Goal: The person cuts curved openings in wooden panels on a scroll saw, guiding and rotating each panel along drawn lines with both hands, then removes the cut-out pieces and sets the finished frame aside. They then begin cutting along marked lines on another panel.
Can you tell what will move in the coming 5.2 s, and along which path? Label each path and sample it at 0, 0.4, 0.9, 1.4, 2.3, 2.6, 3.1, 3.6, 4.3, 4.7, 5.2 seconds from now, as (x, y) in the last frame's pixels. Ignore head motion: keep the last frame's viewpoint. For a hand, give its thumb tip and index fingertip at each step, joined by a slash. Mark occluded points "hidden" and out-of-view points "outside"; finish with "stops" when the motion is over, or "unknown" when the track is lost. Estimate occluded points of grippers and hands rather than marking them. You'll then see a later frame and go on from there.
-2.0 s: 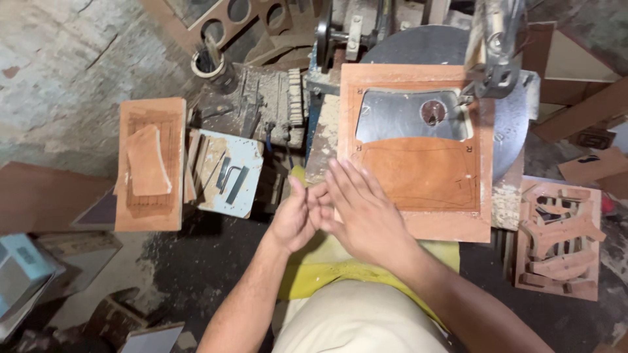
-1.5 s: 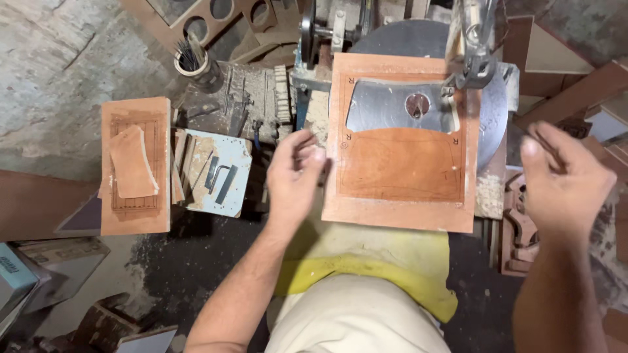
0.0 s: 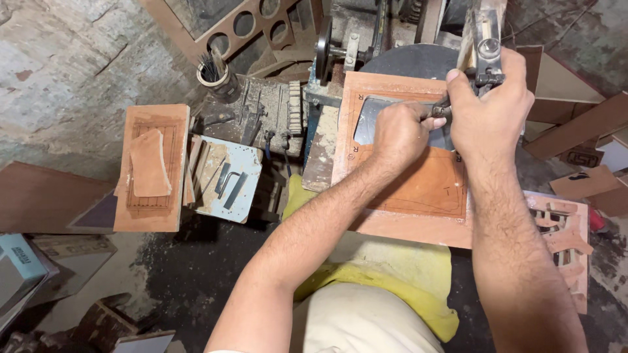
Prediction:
wooden panel with a curved opening and drawn lines: (410, 159) (410, 159) (410, 157) (409, 162) (400, 121) (398, 112) (396, 106) (398, 107) (389, 102) (382, 115) (383, 117)
scroll saw upper arm with blade clamp: (485, 54) (484, 55) (494, 44) stops
left hand: (442, 122)/(425, 125) (452, 127)/(443, 122) (356, 154)/(332, 126) (356, 201)/(358, 182) (336, 170)/(343, 148) (332, 161)/(339, 142) (334, 154)/(340, 135) (334, 153)/(340, 135) (328, 152)/(332, 129) (334, 151)/(336, 137) (430, 144)/(419, 105)
right hand: (457, 80)/(482, 63) (456, 81)/(482, 66) outside/(561, 65) (505, 150)/(510, 137) (472, 145)/(455, 138) (473, 150)/(453, 131) (472, 143)/(454, 127) (469, 149)/(454, 122) (458, 150)/(439, 136) (448, 156)/(460, 138) (519, 14)/(508, 19)

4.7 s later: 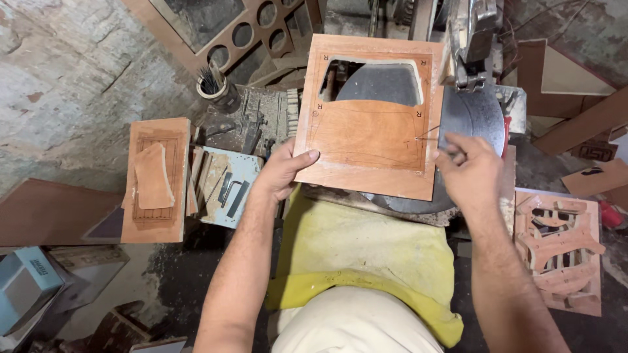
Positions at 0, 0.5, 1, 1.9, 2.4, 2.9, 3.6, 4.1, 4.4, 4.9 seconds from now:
wooden panel with a curved opening and drawn lines: (370, 116) (367, 117) (367, 116) (367, 116) (367, 116) (370, 115) (379, 105) (380, 102) (382, 100) (382, 96)
scroll saw upper arm with blade clamp: (471, 39) (472, 35) (465, 49) (443, 54) (450, 70) (440, 72) stops
left hand: (317, 154)/(321, 139) (414, 143)/(400, 103) (435, 137)/(429, 93) (416, 137)/(419, 97) (392, 173)/(389, 146) (394, 199)/(382, 168) (392, 193)/(393, 156) (386, 194)/(389, 152) (388, 196)/(395, 136) (387, 193)/(396, 134)
right hand: (438, 155)/(449, 136) outside/(481, 5) (452, 137)/(445, 128) (472, 75)/(485, 71) (498, 20)/(500, 41) (513, 146)/(510, 148) (500, 131)/(481, 123) (418, 195)/(434, 126) (420, 199)/(431, 128) (417, 194)/(434, 125)

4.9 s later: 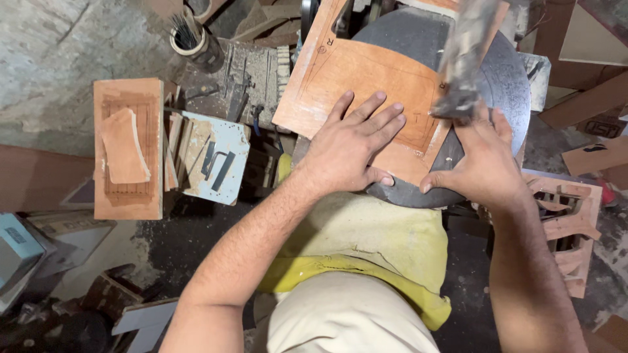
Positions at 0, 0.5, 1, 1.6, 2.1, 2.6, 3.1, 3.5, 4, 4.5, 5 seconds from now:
wooden panel with a curved opening and drawn lines: (387, 65) (390, 59) (383, 62) (377, 67) (380, 62) (381, 55) (379, 52) (378, 50) (377, 49) (376, 48) (371, 49)
left hand: (385, 187)/(401, 117) (385, 183)/(403, 112) (391, 184)/(402, 114) (395, 187)/(402, 117) (392, 188)/(403, 117) (392, 179)/(405, 108) (394, 177)/(403, 106) (394, 174)/(404, 103) (395, 172)/(402, 99) (394, 168)/(402, 98) (398, 168)/(398, 98)
right hand: (419, 189)/(448, 106) (421, 187)/(449, 103) (425, 185)/(438, 107) (429, 187)/(445, 104) (426, 188)/(442, 106) (425, 180)/(446, 98) (427, 179)/(440, 107) (426, 173)/(445, 98) (428, 171)/(441, 105) (425, 168)/(445, 88) (419, 156)/(442, 101)

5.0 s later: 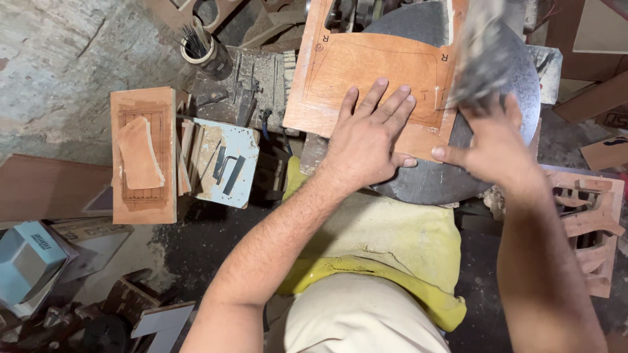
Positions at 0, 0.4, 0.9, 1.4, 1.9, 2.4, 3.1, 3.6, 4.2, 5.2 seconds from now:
wooden panel with a curved opening and drawn lines: (381, 51) (378, 55) (372, 63) (357, 86) (348, 100) (349, 122) (358, 139) (365, 144) (365, 144) (375, 65)
left hand: (411, 167)/(409, 98) (406, 163)/(403, 95) (304, 90)/(302, 92) (304, 132)/(305, 132) (314, 160)/(317, 156) (334, 187)/(339, 175) (363, 208)/(365, 195) (378, 214)/(381, 202) (376, 213)/(379, 205) (325, 95)/(326, 88)
right hand: (432, 156)/(454, 99) (440, 142)/(449, 106) (446, 138)/(449, 114) (452, 127)/(444, 97) (456, 121)/(440, 94) (456, 110)/(446, 88) (465, 104)/(450, 75) (463, 99)/(450, 69) (460, 102)/(450, 72) (454, 126)/(457, 99)

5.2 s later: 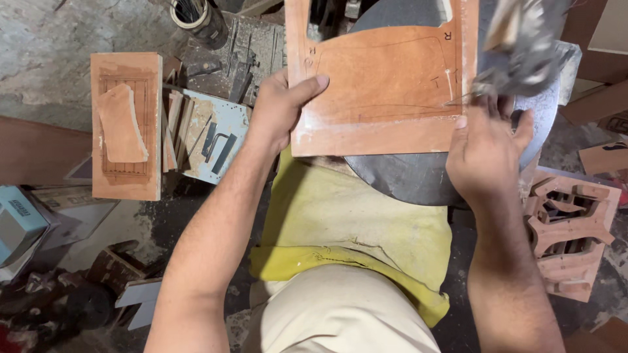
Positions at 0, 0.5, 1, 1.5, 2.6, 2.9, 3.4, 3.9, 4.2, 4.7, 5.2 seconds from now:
wooden panel with a curved opening and drawn lines: (381, 49) (379, 44) (368, 53) (348, 120) (376, 158) (375, 158) (377, 152) (380, 146) (379, 143) (381, 138) (382, 133)
left hand: (322, 80)/(323, 72) (321, 72)/(321, 65) (313, 90)/(316, 83) (340, 207)/(339, 205) (290, 187)/(299, 180) (290, 185)/(300, 179) (293, 178)/(303, 172) (294, 174)/(304, 169) (294, 169)/(304, 164) (296, 164)/(306, 161) (296, 157)/(306, 157)
right hand: (461, 127)/(469, 97) (459, 121)/(467, 97) (461, 117)/(465, 86) (460, 107)/(469, 77) (469, 73)/(493, 44) (461, 80)/(489, 45) (494, 52)/(494, 37) (479, 65)/(504, 41) (469, 77)/(495, 53) (557, 31)/(525, 6) (492, 41)/(517, 13)

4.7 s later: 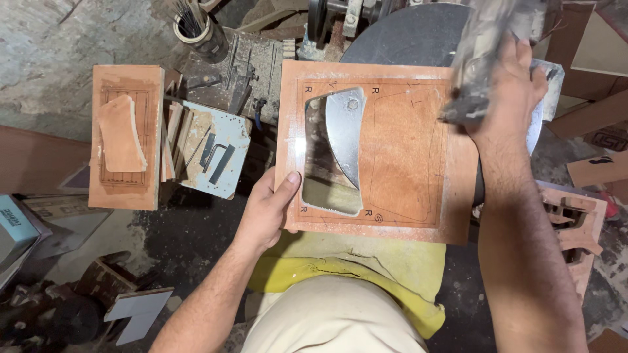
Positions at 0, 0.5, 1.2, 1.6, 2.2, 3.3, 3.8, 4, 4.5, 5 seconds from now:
wooden panel with a curved opening and drawn lines: (376, 150) (377, 145) (378, 139) (378, 133) (380, 128) (381, 117) (378, 118) (376, 126) (376, 120) (374, 128)
left hand: (293, 175)/(303, 172) (294, 168)/(303, 168) (295, 159)/(303, 160) (294, 153)/(304, 153) (295, 146)/(304, 145) (296, 130)/(305, 130) (294, 132)/(303, 134) (293, 141)/(301, 140) (294, 134)/(302, 139) (281, 146)/(293, 154)
right hand: (540, 51)/(510, 28) (480, 60)/(503, 34) (530, 48)/(514, 26) (505, 49)/(501, 29) (485, 52)/(503, 23) (505, 45)/(508, 29) (488, 49)/(496, 29) (467, 116)/(469, 91) (464, 121)/(459, 101) (462, 119)/(460, 87)

